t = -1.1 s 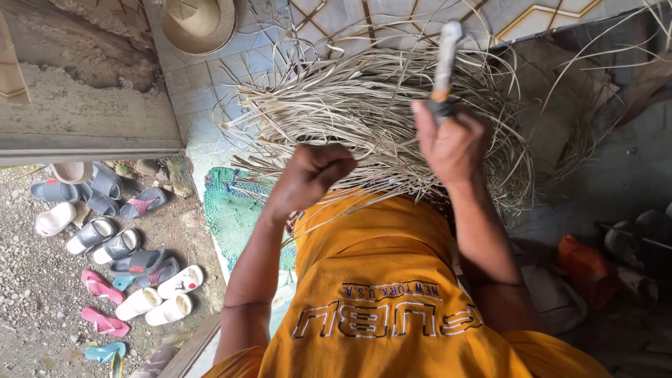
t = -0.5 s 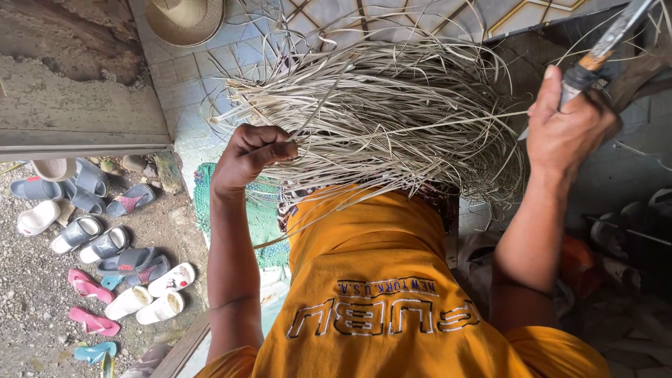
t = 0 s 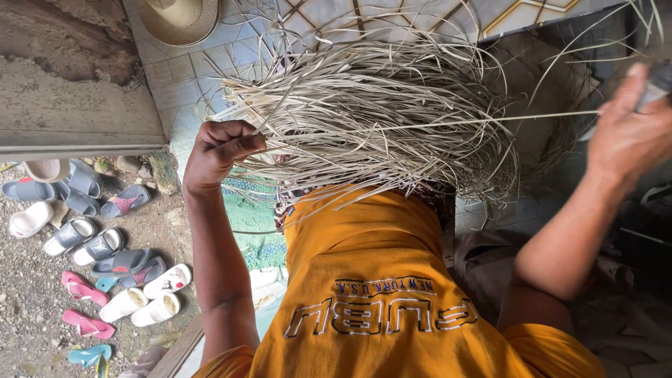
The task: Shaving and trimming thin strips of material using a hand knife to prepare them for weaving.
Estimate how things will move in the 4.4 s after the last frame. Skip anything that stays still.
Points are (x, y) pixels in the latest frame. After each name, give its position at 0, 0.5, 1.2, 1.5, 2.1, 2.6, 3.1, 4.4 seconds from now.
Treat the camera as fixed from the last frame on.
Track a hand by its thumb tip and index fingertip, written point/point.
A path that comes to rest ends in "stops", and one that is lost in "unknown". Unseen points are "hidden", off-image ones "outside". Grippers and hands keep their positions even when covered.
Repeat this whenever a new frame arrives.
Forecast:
knife with taped handle: (653, 86) (500, 77) (420, 120) (369, 127) (492, 69) (565, 46) (404, 70) (536, 61)
long thin pale weaving strip: (436, 124) (369, 121) (374, 139) (354, 153) (404, 142) (405, 115) (398, 110) (427, 102)
left hand: (261, 142)/(263, 143) (331, 135)/(318, 148) (364, 149)/(363, 158) (362, 165)/(352, 177) (336, 184)/(334, 188) (327, 152)/(343, 150) (386, 140)/(384, 137) (244, 111)/(244, 105)
right hand: (642, 70)/(616, 95) (470, 88)/(451, 104) (383, 127)/(380, 125) (344, 134)/(366, 138) (460, 82)/(464, 103) (521, 60)/(505, 77) (384, 93)/(411, 135) (511, 72)/(507, 102)

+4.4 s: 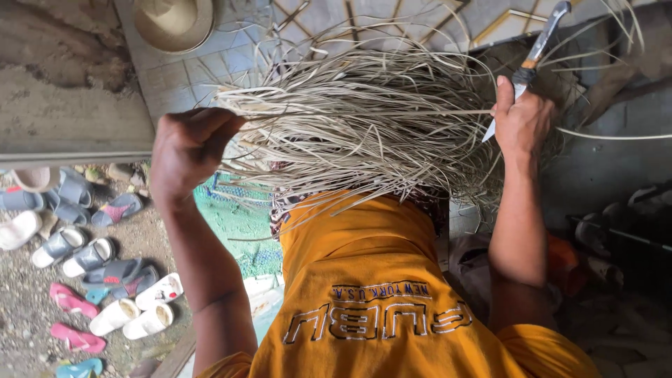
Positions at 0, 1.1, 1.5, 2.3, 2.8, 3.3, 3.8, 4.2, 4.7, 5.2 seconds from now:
knife with taped handle: (527, 69) (630, 112) (475, 140) (503, 75) (551, 102) (622, 145) (606, 188) (590, 171) hidden hidden
long thin pale weaving strip: (420, 112) (428, 115) (412, 136) (307, 167) (285, 146) (392, 144) outside (476, 170) (519, 160) (548, 153)
left hand: (238, 125)/(237, 119) (283, 103)/(289, 100) (399, 133)/(407, 143) (229, 131)/(240, 127) (140, 109)/(157, 117) outside (68, 77)/outside (428, 184)/(444, 166) (317, 149)/(328, 140) (287, 145)/(301, 153)
right hand: (502, 80)/(500, 110) (607, 107)/(563, 127) (427, 117)/(418, 119) (478, 78)/(463, 94) (530, 101)/(516, 111) (603, 141)/(581, 158) (641, 176)/(633, 166) (560, 159)/(559, 156) unknown

